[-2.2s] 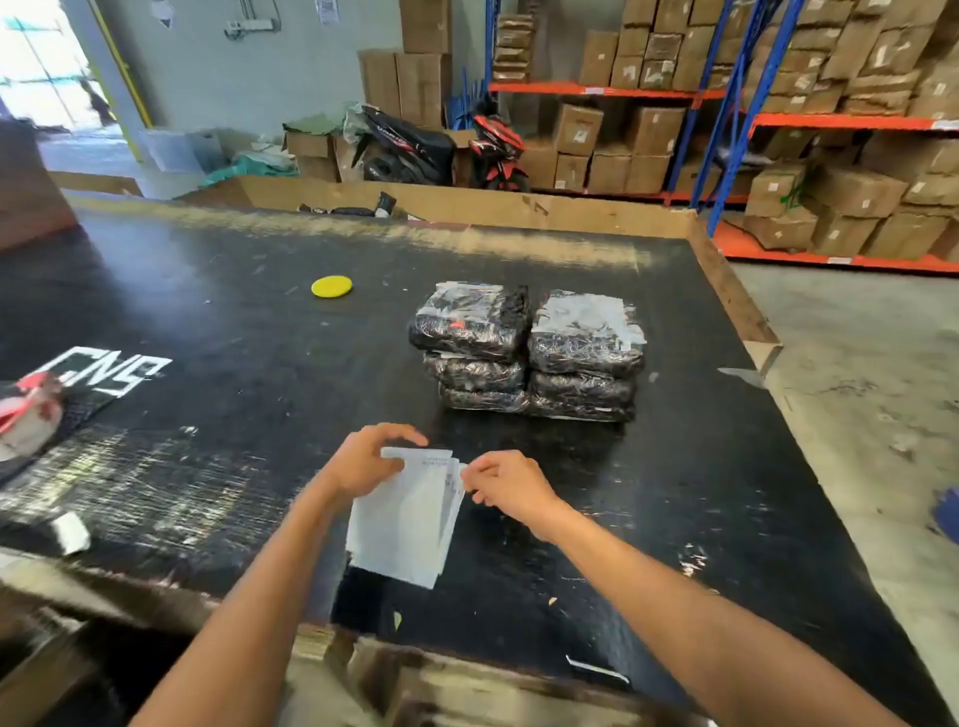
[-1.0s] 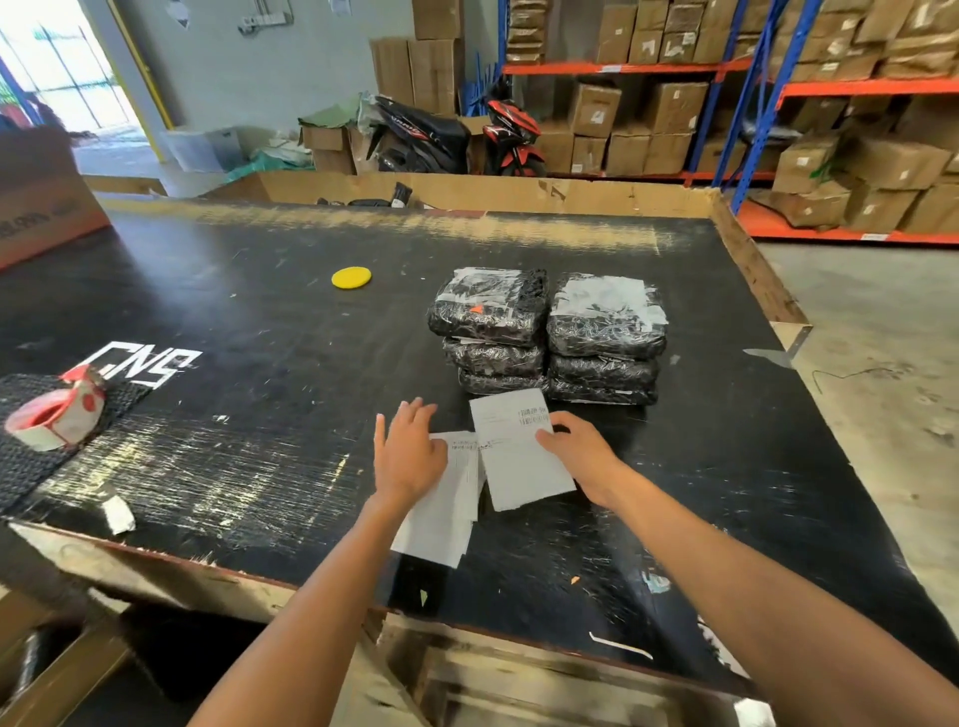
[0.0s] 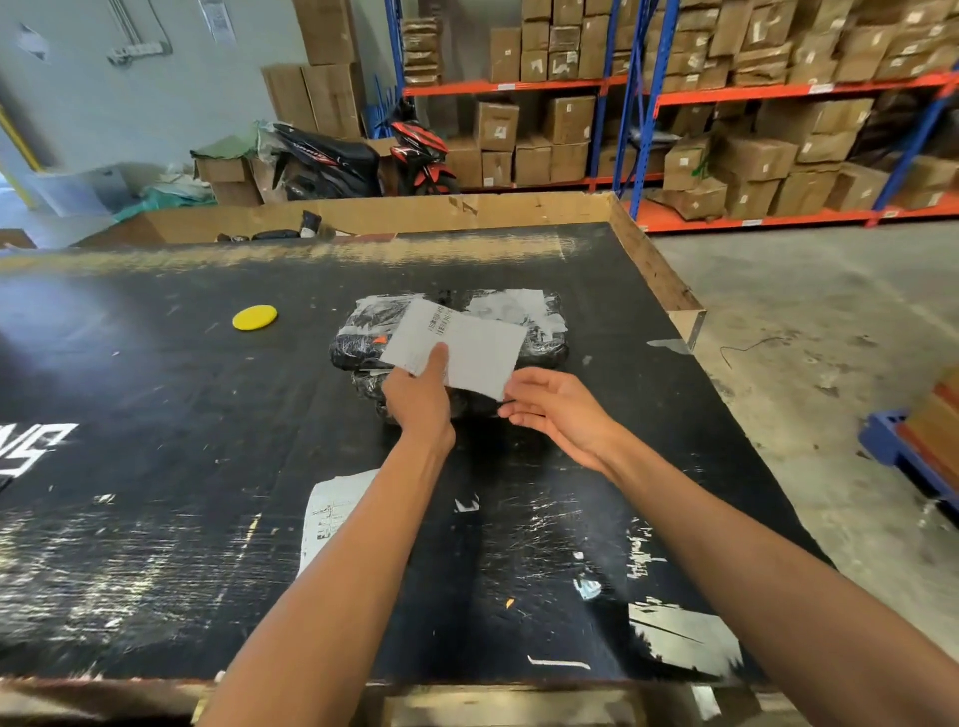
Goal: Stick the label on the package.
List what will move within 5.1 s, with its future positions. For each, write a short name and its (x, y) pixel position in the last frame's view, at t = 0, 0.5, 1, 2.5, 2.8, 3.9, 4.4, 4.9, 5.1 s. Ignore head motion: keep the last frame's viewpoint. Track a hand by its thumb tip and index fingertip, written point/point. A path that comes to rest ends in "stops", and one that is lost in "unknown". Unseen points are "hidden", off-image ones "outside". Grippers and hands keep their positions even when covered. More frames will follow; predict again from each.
white shipping label: (454, 348) (467, 347) (529, 410) (523, 393) (530, 408) (444, 363) (490, 363) (595, 426) (602, 424)
white label backing paper: hidden hidden hidden hidden hidden (583, 424) (469, 500) stops
left hand: (441, 350)/(429, 347) (444, 369)/(417, 335) (494, 358)/(499, 359) (489, 382)/(500, 380) (506, 361)/(511, 378) (390, 346)/(384, 360) (434, 331)/(446, 335) (582, 447)/(592, 425) (583, 423)/(578, 387)
right hand: (506, 391)/(503, 388) (511, 369)/(508, 368) (506, 372)/(498, 375) (535, 372)/(539, 374) (513, 365)/(513, 371) (637, 450)/(621, 442) (548, 422)/(541, 434) (602, 404)/(600, 396) (619, 393)/(612, 382)

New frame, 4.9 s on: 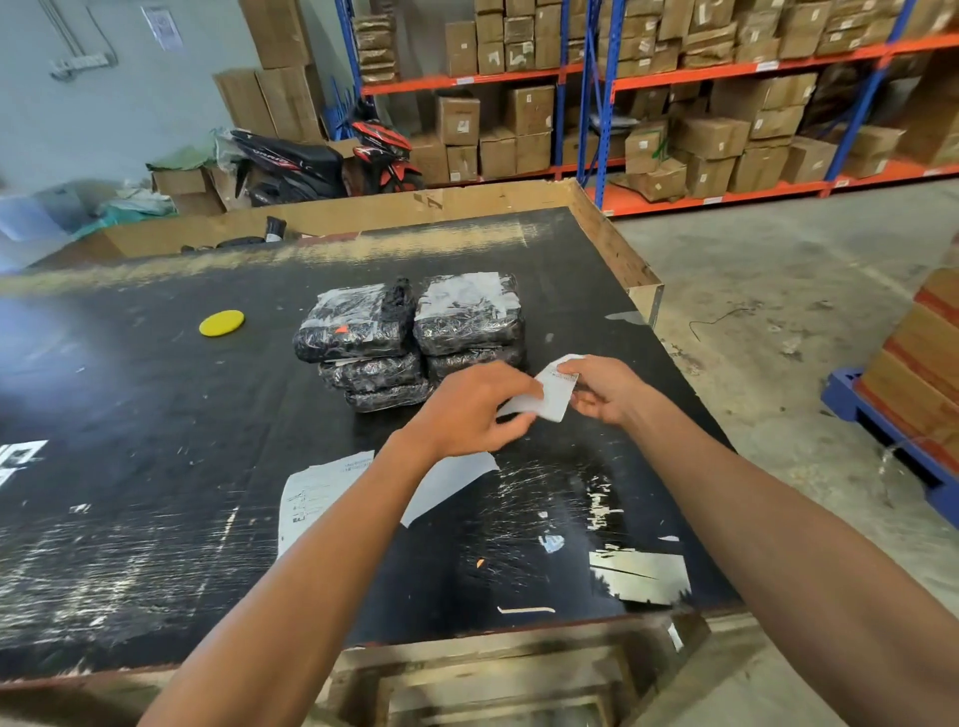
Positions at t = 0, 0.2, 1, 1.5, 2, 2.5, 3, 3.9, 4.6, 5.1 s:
white shipping label: (548, 393) (555, 390) (491, 310) (464, 295) (460, 287) (456, 289) (455, 314) (457, 267) (460, 272) (468, 287)
left hand: (533, 411)/(543, 390) (534, 389)/(529, 357) (456, 289)/(456, 288) (430, 275)/(429, 272) (431, 273)/(422, 260) (430, 290)/(421, 271) (426, 328)/(424, 306) (423, 260)/(409, 240) (429, 265)/(419, 245) (441, 286)/(436, 269)
right hand: (557, 373)/(555, 367) (570, 361)/(563, 351) (517, 293)/(511, 263) (483, 275)/(502, 260) (484, 263)/(479, 260) (477, 271)/(474, 266) (475, 313)/(471, 305) (479, 247)/(479, 237) (480, 258)/(478, 242) (482, 290)/(488, 264)

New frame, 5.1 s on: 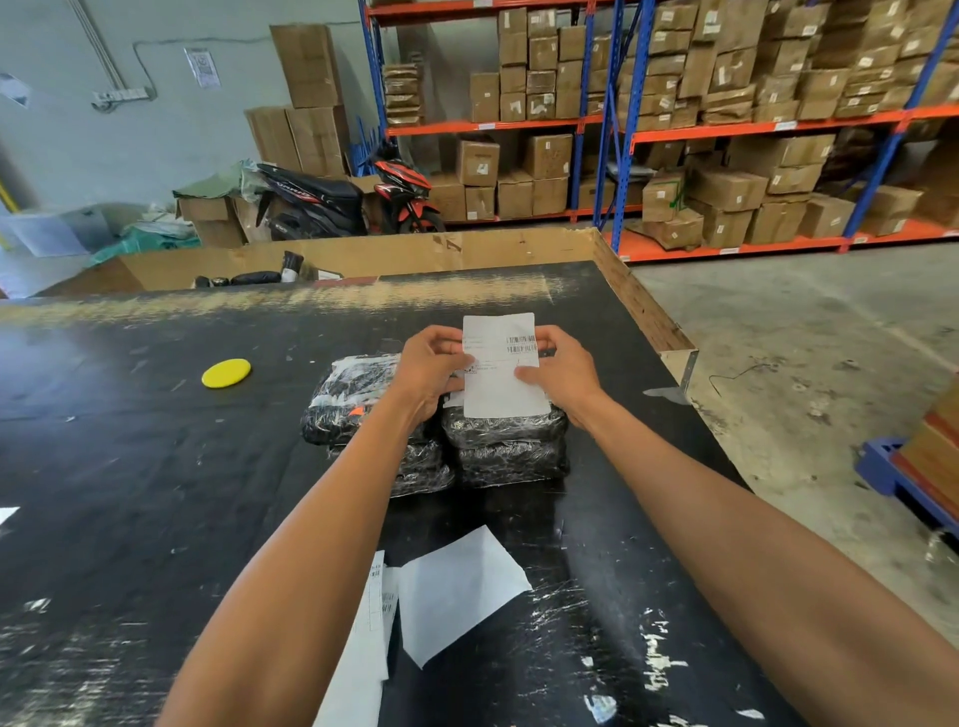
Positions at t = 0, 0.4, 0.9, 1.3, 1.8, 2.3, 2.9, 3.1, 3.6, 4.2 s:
white shipping label: (502, 366) (504, 363) (504, 360) (503, 375) (507, 386) (499, 384) (508, 386) (504, 385) (594, 377) (656, 426)
black plastic-wrapped package: (505, 405) (505, 405) (505, 405) (505, 405) (505, 405) (505, 405) (507, 397) (500, 399) (596, 390) (662, 436)
left hand: (472, 365)/(466, 344) (475, 365)/(471, 343) (467, 336)/(465, 324) (467, 365)/(458, 339) (496, 362)/(491, 346) (478, 413)/(467, 347) (499, 360)/(480, 339) (497, 359)/(475, 338) (525, 349)/(518, 349) (534, 407)/(528, 381)
right hand: (516, 370)/(524, 340) (517, 376)/(534, 345) (527, 343)/(534, 332) (520, 362)/(549, 334) (520, 361)/(511, 348) (509, 381)/(555, 368) (514, 366)/(536, 379) (506, 359)/(532, 373) (617, 377)/(603, 389) (675, 397)/(673, 419)

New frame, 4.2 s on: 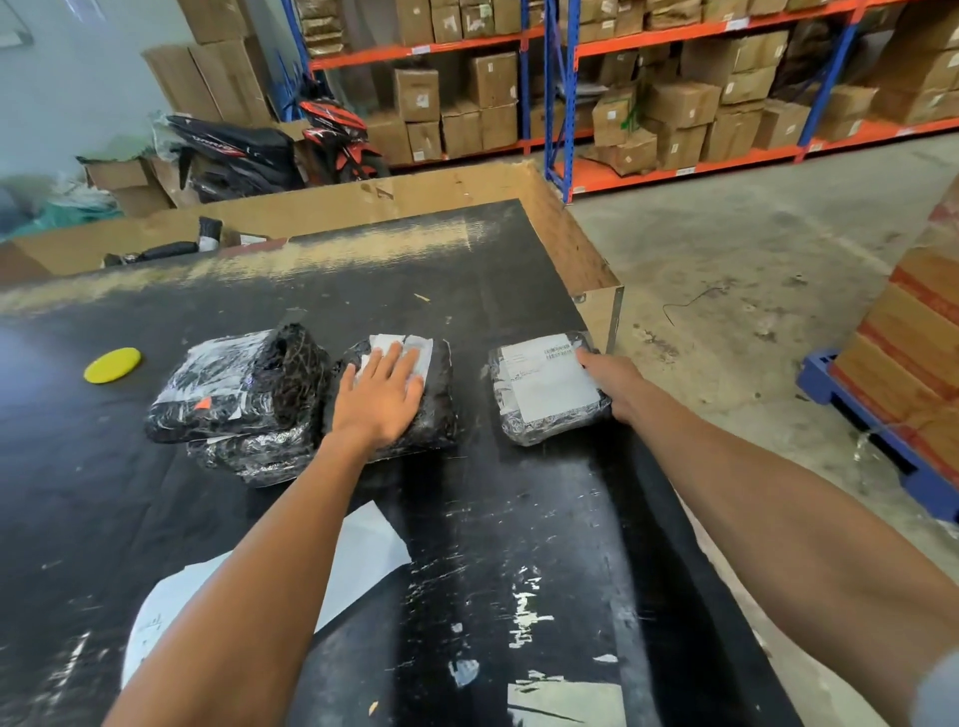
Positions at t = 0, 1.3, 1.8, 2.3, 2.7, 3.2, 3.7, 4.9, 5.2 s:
white shipping label: (168, 615) (147, 700) (148, 686) (266, 571) (305, 579) (295, 583) (279, 583) (263, 487) (272, 490)
black plastic-wrapped package: (548, 390) (536, 409) stops
left hand: (414, 374)/(411, 346) (193, 603)/(197, 568) (176, 606)/(178, 568) (235, 523)/(261, 535) (350, 505)/(357, 493) (354, 488)/(355, 479) (347, 489)/(349, 480) (329, 448)/(319, 424) (337, 447)/(335, 421)
right hand: (567, 346)/(569, 368) (242, 587)/(266, 602) (253, 577)/(261, 586) (348, 507)/(338, 498) (400, 487)/(400, 477) (401, 476)/(394, 481) (390, 484)/(389, 495) (375, 501)/(373, 491) (375, 484)/(377, 482)

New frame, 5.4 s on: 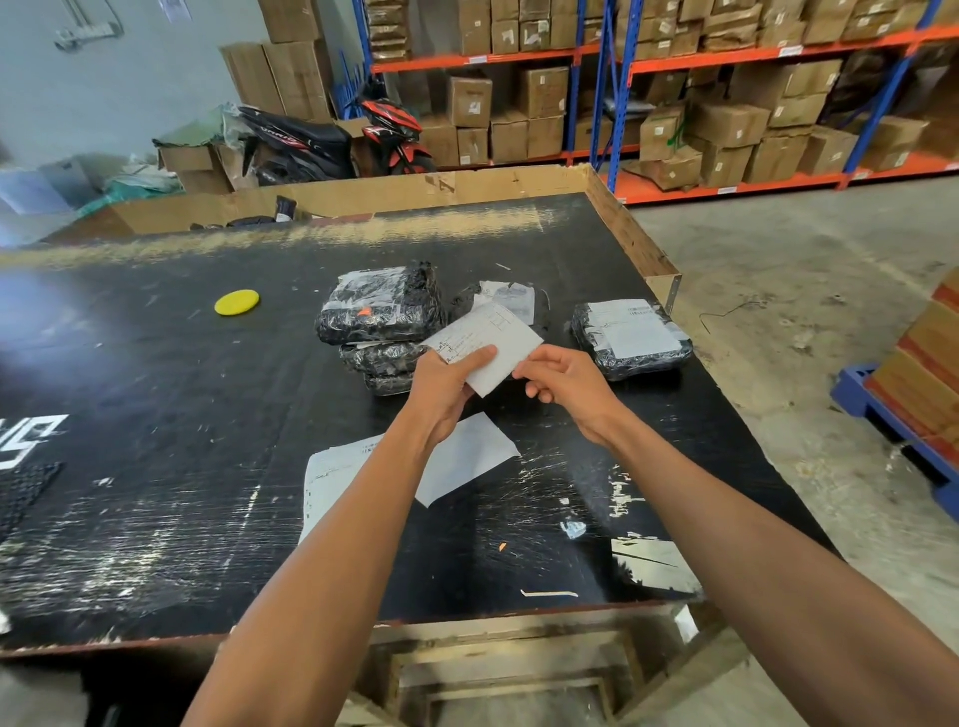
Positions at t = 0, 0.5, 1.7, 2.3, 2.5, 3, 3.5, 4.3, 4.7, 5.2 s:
white shipping label: (484, 346) (498, 350) (536, 331) (536, 343) (538, 359) (526, 318) (470, 323) (514, 328) (568, 373) (582, 345)
white label backing paper: hidden hidden hidden hidden hidden hidden (602, 375) (466, 446) stops
left hand: (493, 354)/(482, 335) (502, 349)/(494, 358) (497, 309)/(506, 315) (513, 326)/(520, 328) (507, 303)/(525, 326) (474, 302)/(485, 313) (425, 304)/(433, 310) (464, 292)/(480, 317) (576, 411)/(574, 384) (551, 331)/(556, 335)
right hand: (516, 371)/(514, 372) (520, 365)/(518, 370) (545, 333)/(540, 336) (533, 312)/(533, 316) (527, 311)/(532, 324) (531, 327)/(539, 340) (643, 398)/(642, 408) (570, 363)/(557, 368) (595, 354)/(598, 347) (598, 325)/(594, 319)

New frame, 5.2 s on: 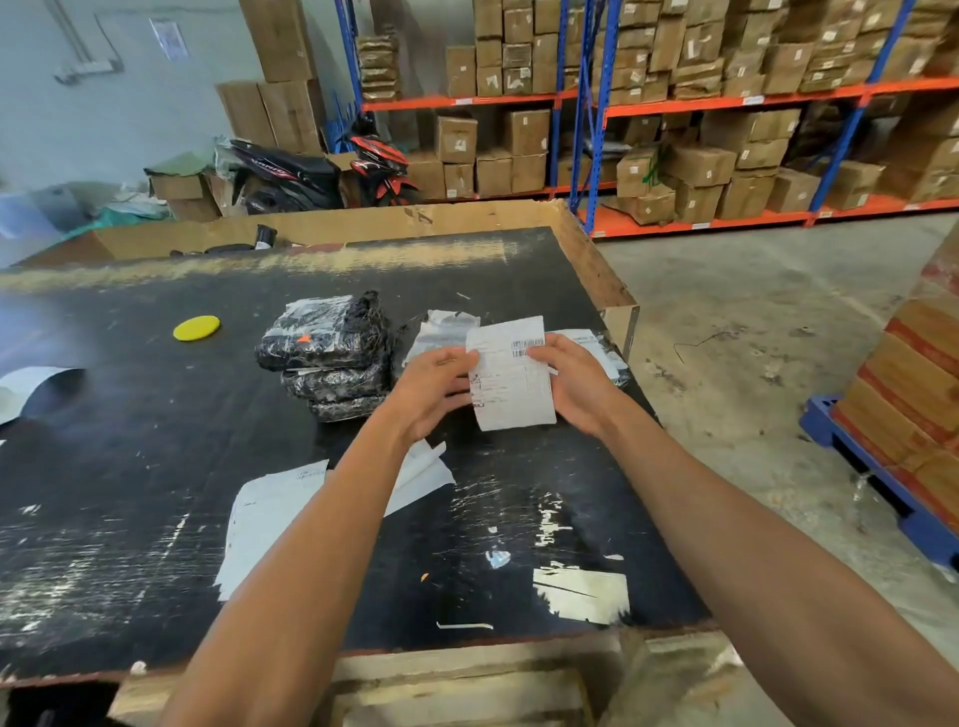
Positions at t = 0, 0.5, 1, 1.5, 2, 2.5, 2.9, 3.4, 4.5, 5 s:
white shipping label: (509, 373) (455, 321) (440, 325) (444, 330) (447, 338) (451, 347) (453, 348) (447, 348) (571, 332) (569, 331)
black plastic-wrapped package: (444, 345) (444, 345) (444, 345) (444, 345) (444, 345) (444, 345) (435, 344) (436, 340) (570, 330) (577, 331)
left hand: (479, 359)/(485, 363) (422, 307)/(423, 306) (407, 318)/(411, 313) (419, 336)/(417, 319) (422, 342)/(428, 312) (441, 324)/(431, 310) (429, 333)/(411, 318) (421, 333)/(414, 327) (468, 366)/(465, 347) (470, 374)/(461, 355)
right hand: (525, 353)/(522, 348) (482, 323)/(486, 293) (463, 329)/(469, 302) (461, 345)/(468, 310) (466, 338)/(455, 338) (460, 328)/(460, 314) (466, 322)/(483, 353) (466, 317)/(491, 334) (586, 310)/(588, 338) (584, 325)/(604, 314)

